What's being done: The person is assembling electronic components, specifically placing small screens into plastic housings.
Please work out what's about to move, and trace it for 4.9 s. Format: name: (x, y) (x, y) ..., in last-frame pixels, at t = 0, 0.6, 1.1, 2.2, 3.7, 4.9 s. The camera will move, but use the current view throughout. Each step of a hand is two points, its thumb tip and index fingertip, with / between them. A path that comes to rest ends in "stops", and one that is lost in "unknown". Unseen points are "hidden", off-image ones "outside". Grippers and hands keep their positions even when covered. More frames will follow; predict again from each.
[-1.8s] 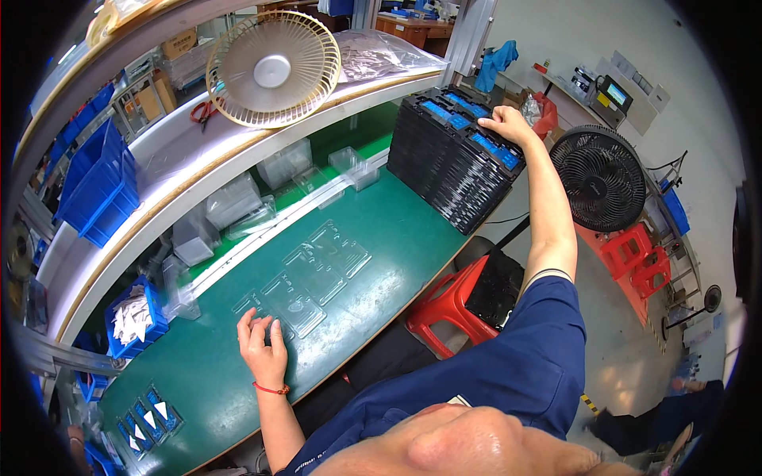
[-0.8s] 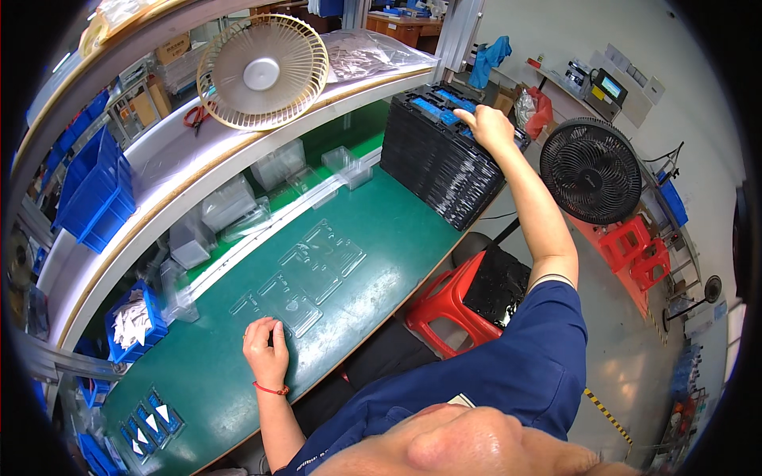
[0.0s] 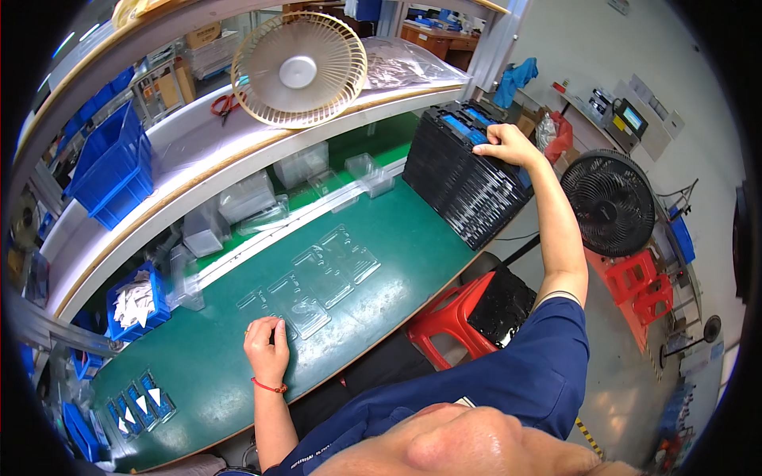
blue-labeled black battery: hidden hidden hidden hidden (259, 332) (230, 358)
blue-labeled black battery: hidden hidden hidden hidden (254, 355) (263, 340)
blue-labeled black battery: (462, 129) hidden hidden hidden (242, 377) (312, 283)
blue-labeled black battery: (480, 118) hidden hidden hidden (253, 375) (283, 341)
left hand: (279, 323)/(278, 326) (270, 316)/(269, 319) (272, 311)/(270, 316) (272, 307)/(271, 311) (283, 364)/(266, 344) (304, 337)/(276, 318)
right hand: (475, 151)/(500, 144) (455, 102)/(474, 101) (442, 101)/(454, 101) (448, 88)/(465, 89) (258, 311)/(254, 287) (315, 273)/(311, 252)

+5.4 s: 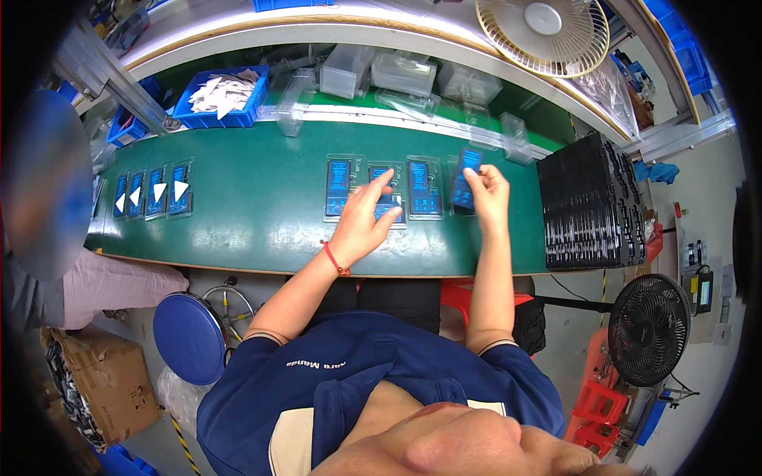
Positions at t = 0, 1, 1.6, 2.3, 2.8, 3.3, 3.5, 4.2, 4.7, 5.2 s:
blue-labeled black battery: (385, 190) (385, 190) (385, 190) (385, 190) (385, 190) (385, 190) (385, 190) (385, 190) (385, 190) (335, 193)
blue-labeled black battery: (421, 188) (421, 188) (421, 188) (421, 188) (421, 188) (421, 188) (421, 188) (421, 188) (421, 188) (385, 194)
blue-labeled black battery: (467, 180) hidden (419, 189) (421, 194) stops
clear plastic housing: (387, 192) (387, 192) (387, 192) (387, 192) (387, 192) (387, 192) (387, 192) (387, 192) (387, 192) (337, 193)
clear plastic housing: (424, 188) (424, 188) (424, 188) (424, 188) (424, 188) (424, 188) (424, 188) (424, 188) (424, 188) (386, 194)
clear plastic housing: (464, 187) (464, 187) (464, 187) (464, 187) (464, 187) (464, 187) (464, 187) (464, 187) (464, 187) (418, 195)
white triangular pick: hidden hidden hidden (302, 172) (194, 205) stops
white triangular pick: hidden hidden hidden (310, 156) (342, 205) (227, 199) stops
white triangular pick: hidden hidden hidden hidden hidden hidden hidden hidden (329, 153) (381, 196)
white triangular pick: hidden hidden hidden hidden hidden hidden hidden hidden (355, 157) (418, 191)
left hand: (399, 214)/(390, 170) (228, 99)/(208, 90) (203, 101)/(198, 101) (298, 164)/(300, 156) (288, 168)/(276, 151) (214, 97)/(205, 98) (200, 101)/(195, 102) (190, 94)/(185, 92) (333, 154)/(333, 140) (367, 192)/(382, 179)

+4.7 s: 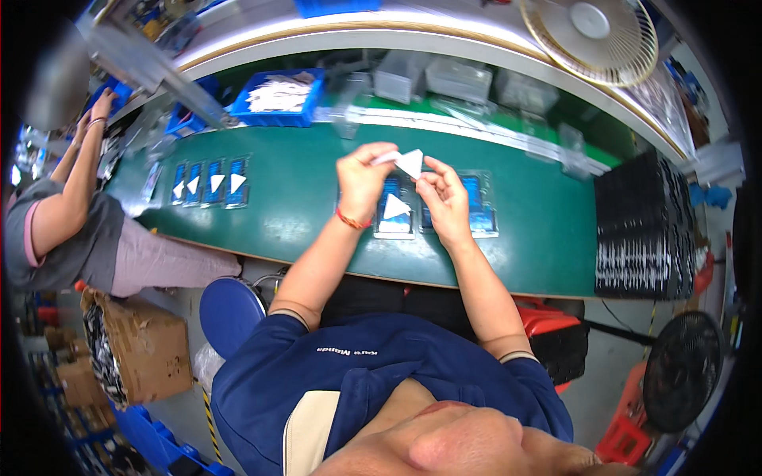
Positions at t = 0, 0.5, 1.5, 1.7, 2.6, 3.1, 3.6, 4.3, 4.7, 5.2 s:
black molded tray: (681, 220) (681, 220) (681, 220) (681, 220) (595, 376) (559, 361) (561, 359) (561, 359) hidden hidden
blue-labeled black battery: (394, 205) (390, 197) (283, 192) stops
blue-labeled black battery: (429, 212) (443, 203) (331, 188) (316, 187) stops
blue-labeled black battery: (477, 205) (472, 206) (353, 192) stops
clear plastic housing: (395, 206) (391, 197) (284, 192) stops
clear plastic housing: (429, 214) (441, 202) (335, 188) (317, 187) stops
clear plastic housing: (480, 205) (475, 205) (355, 193) stops
white triangular pick: (386, 157) (437, 204) (330, 188) (312, 186) stops
white triangular pick: (411, 163) (473, 202) (354, 189) stops
left hand: (389, 158)/(389, 145) (422, 199)/(438, 187) (343, 184)/(335, 165) (432, 212)/(435, 194) (434, 221)/(435, 216) (429, 211)/(430, 209) (416, 203)/(418, 202) (407, 241)/(401, 236) stops
right hand: (420, 182)/(424, 163) (474, 206)/(493, 185) (442, 198)/(457, 164) (618, 210)/(636, 199) (583, 347)/(585, 354) (548, 328)/(547, 333) (568, 310)/(579, 317) (564, 280)/(562, 282) (582, 262)/(592, 262) (492, 157)/(500, 144)

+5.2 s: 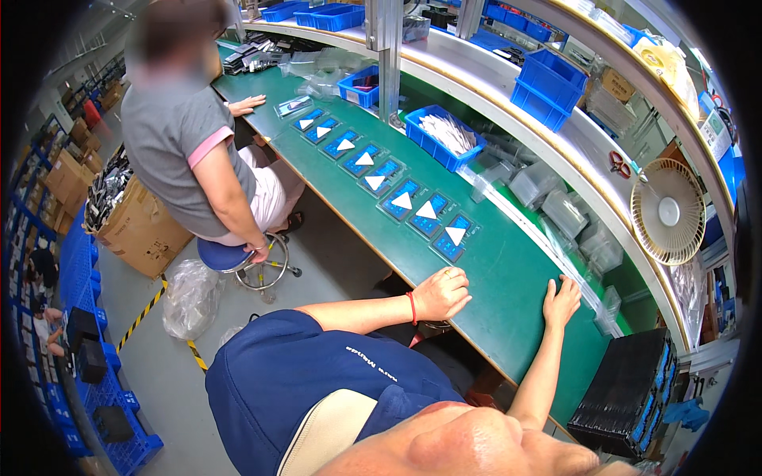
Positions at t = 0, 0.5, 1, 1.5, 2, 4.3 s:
left hand: (468, 299)/(462, 296) (469, 302)/(464, 298) (505, 308)/(501, 301) (518, 308)/(518, 301) (515, 314)/(515, 307) (513, 315)/(510, 309)

